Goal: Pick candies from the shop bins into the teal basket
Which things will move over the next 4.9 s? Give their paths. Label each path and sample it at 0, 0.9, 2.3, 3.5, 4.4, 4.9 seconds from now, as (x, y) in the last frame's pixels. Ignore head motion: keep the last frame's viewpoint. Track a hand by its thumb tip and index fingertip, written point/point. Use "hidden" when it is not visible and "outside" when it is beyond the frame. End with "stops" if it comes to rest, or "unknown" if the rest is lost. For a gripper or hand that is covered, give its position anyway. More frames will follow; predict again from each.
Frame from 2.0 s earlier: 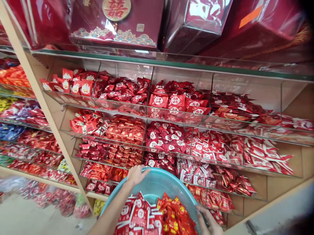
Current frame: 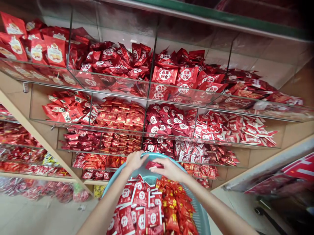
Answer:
teal plastic basket: (156, 201) (155, 202) (155, 195) (153, 197) (154, 193) (155, 195)
dark red candy packet: (153, 165) (149, 177) (149, 180) stops
dark red candy packet: hidden hidden (170, 129) (148, 172) stops
dark red candy packet: hidden hidden hidden hidden (180, 129) (187, 131)
right hand: (151, 170)/(151, 170) (153, 171)/(149, 173) (172, 129)/(168, 128) (151, 168)/(150, 169) (178, 132)/(175, 129) (188, 129)/(185, 127)

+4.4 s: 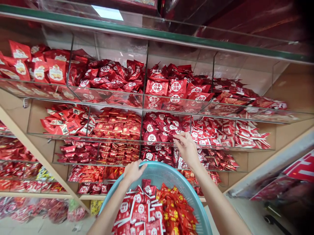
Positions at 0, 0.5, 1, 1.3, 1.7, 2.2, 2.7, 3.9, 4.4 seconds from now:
teal plastic basket: (154, 205) (155, 208) (152, 212) (153, 212) (153, 214) (152, 215) (153, 217) (155, 211) (153, 204)
dark red candy packet: (176, 136) (181, 139) (155, 178) (154, 183) (155, 186) (155, 186) stops
right hand: (175, 139)/(171, 137) (183, 137)/(180, 135) (156, 172)/(156, 177) (159, 178)/(158, 181) (161, 181)/(158, 182) (163, 189)/(160, 189) (167, 185)/(168, 189) (189, 178)/(190, 182) (173, 137)/(166, 123)

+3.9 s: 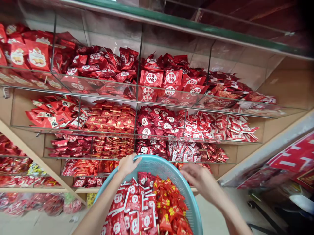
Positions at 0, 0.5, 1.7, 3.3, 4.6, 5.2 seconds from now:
teal plastic basket: (148, 201) (147, 194) (148, 203) hidden (148, 204) (147, 201)
dark red candy packet: hidden (166, 121) (148, 176) (150, 181) hidden hidden
dark red candy packet: hidden hidden (173, 131) (173, 125) (150, 180) (149, 183)
right hand: (181, 169)/(182, 173) (167, 131)/(161, 117) (147, 181)/(143, 166) (171, 124)/(175, 121) (151, 185)/(147, 174) (149, 176)/(147, 167)

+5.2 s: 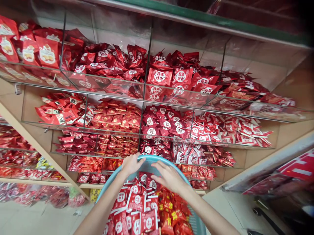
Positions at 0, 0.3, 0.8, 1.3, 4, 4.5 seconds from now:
right hand: (153, 177)/(150, 167) (176, 137)/(175, 130) (177, 133)/(179, 127) (179, 136)/(180, 126) unknown

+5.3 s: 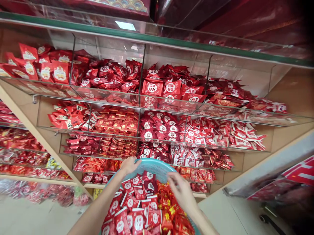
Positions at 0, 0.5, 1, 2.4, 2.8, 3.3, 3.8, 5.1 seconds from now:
teal plastic basket: (150, 203) (146, 206) (148, 208) (147, 211) (147, 212) (146, 214) (146, 215) (149, 203)
right hand: (169, 179)/(166, 177) (138, 184)/(132, 180) (143, 183)/(136, 175) (125, 184)/(128, 179) (128, 176)/(131, 176) (136, 183)/(143, 183) (149, 228)/(154, 222) (161, 144)/(157, 144)

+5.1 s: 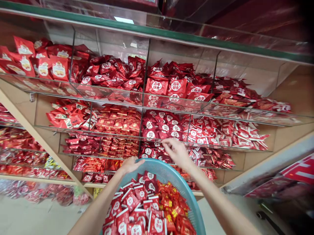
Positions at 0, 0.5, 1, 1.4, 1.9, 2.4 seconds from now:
dark red candy packet: (176, 128) (175, 127) (175, 126) (176, 128) (158, 177) (157, 179)
right hand: (164, 144)/(160, 144) (175, 130)/(172, 125) (175, 131)/(172, 124) (174, 129)/(172, 122) (156, 181)/(154, 173) (159, 150)/(157, 148)

